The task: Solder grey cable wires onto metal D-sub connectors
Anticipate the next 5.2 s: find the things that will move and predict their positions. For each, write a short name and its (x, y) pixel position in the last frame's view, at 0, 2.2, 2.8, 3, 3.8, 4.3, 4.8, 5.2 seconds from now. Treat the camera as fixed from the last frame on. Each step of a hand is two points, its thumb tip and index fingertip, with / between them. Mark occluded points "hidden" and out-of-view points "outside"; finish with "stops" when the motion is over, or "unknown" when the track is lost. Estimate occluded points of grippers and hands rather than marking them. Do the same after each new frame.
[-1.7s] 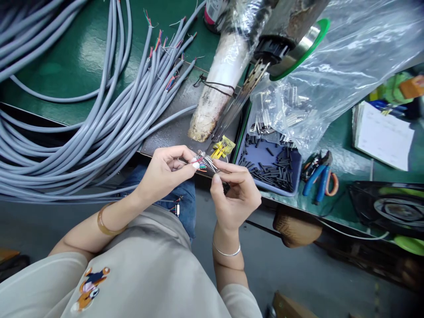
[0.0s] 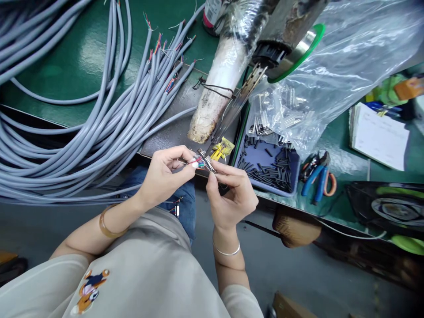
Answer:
left hand: (200, 166)/(196, 170) (202, 171)/(191, 169) (208, 168)/(191, 164) (209, 163)/(193, 161) (207, 163)/(191, 162) (209, 160)/(193, 160) (204, 171)/(194, 168) (203, 167)/(194, 165)

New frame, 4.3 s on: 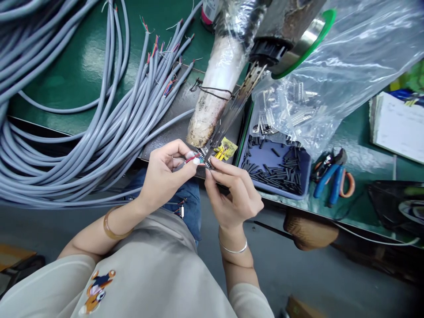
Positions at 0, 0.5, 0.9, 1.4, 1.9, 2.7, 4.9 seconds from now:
grey cable with metal D-sub connector: (201, 159) (202, 164) (199, 160) (200, 159) (199, 160) (198, 161) (199, 182)
left hand: (209, 164)/(193, 164) (204, 175)/(194, 172) (203, 171)/(194, 169) (203, 167)/(192, 166) (204, 170)/(192, 168) (210, 173)/(191, 168) (199, 200)/(189, 192)
right hand: (205, 172)/(207, 176) (209, 175)/(211, 180) (207, 173)/(206, 179) (206, 171)/(206, 176) (204, 174)/(204, 179) (207, 170)/(208, 178) (248, 231)/(253, 217)

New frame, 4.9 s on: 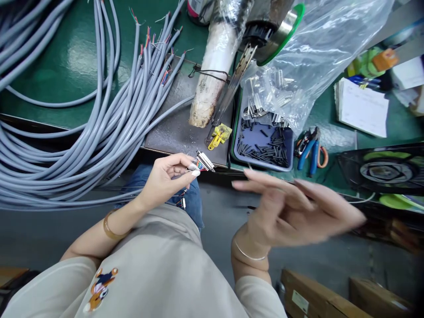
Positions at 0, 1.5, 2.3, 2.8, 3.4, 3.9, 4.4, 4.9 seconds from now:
grey cable with metal D-sub connector: (203, 163) (205, 148) (202, 144) (204, 141) (204, 140) (203, 144) (210, 192) (204, 184)
left hand: (206, 178)/(195, 173) (211, 158)/(197, 156) (201, 153)/(194, 152) (207, 145)/(195, 147) (205, 147)/(198, 149) (203, 152)/(197, 151) (202, 196)/(207, 195) (196, 189)/(192, 187)
right hand: (252, 197)/(255, 184) (214, 159)/(217, 161) (208, 157)/(209, 164) (209, 152)/(212, 157) (207, 151)/(209, 155) (208, 155)/(209, 161) (268, 156)/(255, 155) (261, 131)/(259, 131)

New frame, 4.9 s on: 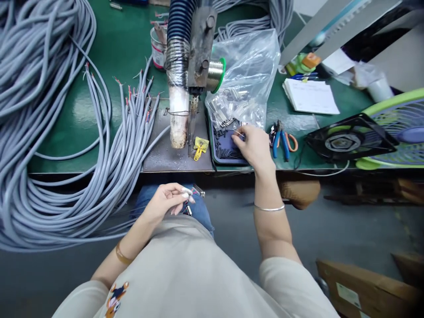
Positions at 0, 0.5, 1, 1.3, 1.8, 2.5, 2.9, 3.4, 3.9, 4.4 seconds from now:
grey cable with metal D-sub connector: (197, 191) (193, 186) (196, 193) (196, 196) (189, 196) (191, 177) (190, 174) (184, 163) (187, 157) (187, 155)
thin silver solder wire: hidden hidden hidden hidden hidden (210, 154) (210, 154) (200, 136) (201, 130) (199, 129)
small black heat-shrink sleeve: (235, 134) (196, 174) (191, 181) (191, 186) hidden hidden hidden hidden hidden hidden
left hand: (191, 196)/(189, 196) (196, 183)/(194, 187) (199, 190)/(196, 197) (199, 195)/(194, 196) (193, 196)/(189, 180) (195, 186)/(193, 186) (193, 181)/(188, 181) (189, 171)/(179, 171) (190, 163)/(179, 163) (190, 161)/(178, 162)
right hand: (234, 137)/(233, 137) (197, 175)/(197, 176) (192, 180)/(194, 185) (192, 186)/(198, 192) (186, 184)/(193, 185) (199, 175)/(194, 169) (199, 181)/(200, 183) (198, 171)/(200, 173) (197, 165)/(202, 169) (195, 162)/(196, 166)

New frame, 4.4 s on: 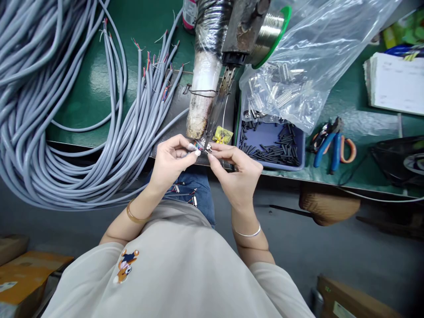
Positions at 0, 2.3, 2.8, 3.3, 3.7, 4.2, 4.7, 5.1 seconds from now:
grey cable with metal D-sub connector: (201, 148) (193, 202) (179, 211) hidden hidden hidden hidden hidden
grey cable with stripped coloured wires: hidden hidden (133, 143) (215, 207) (193, 169) (199, 170) (201, 170) (215, 238)
thin silver solder wire: (224, 115) hidden (247, 167) (236, 145) (229, 132) (227, 126) (227, 128) (242, 155)
left hand: (205, 154)/(191, 153) (188, 202)/(189, 207) (139, 140)/(139, 136) (213, 206)/(212, 210) (195, 176)/(190, 173) (204, 180)/(198, 172) (200, 173)/(203, 171) (214, 220)/(206, 228)

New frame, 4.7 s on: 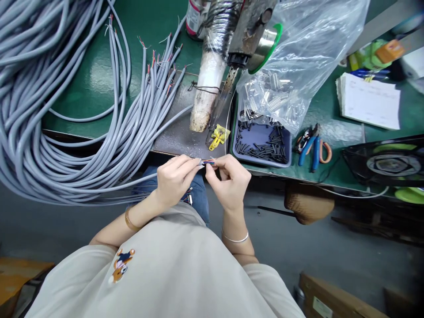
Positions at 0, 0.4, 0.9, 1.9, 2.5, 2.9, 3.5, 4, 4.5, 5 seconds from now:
grey cable with stripped coloured wires: (201, 163) (215, 225) (194, 163) (196, 163) (194, 163) (196, 164) (196, 166) (196, 166) (196, 169) (199, 172)
thin silver solder wire: (227, 124) (242, 147) (224, 123) stops
left hand: (201, 166)/(203, 165) (214, 209)/(206, 218) (198, 167)/(194, 166) (199, 167)/(195, 167) (196, 165)/(193, 166) (199, 167)/(195, 167) (199, 168)/(196, 169) (199, 169)/(195, 169) (200, 171)/(197, 172) (200, 176)/(199, 174)
right hand: (208, 165)/(207, 170) (268, 168)/(251, 168) (200, 163)/(198, 166) (202, 160)/(201, 162) (203, 163)/(205, 161) (200, 164)/(201, 166) (199, 165)/(202, 170) (200, 164)/(199, 167) (201, 167)/(201, 170) (202, 170)/(203, 172)

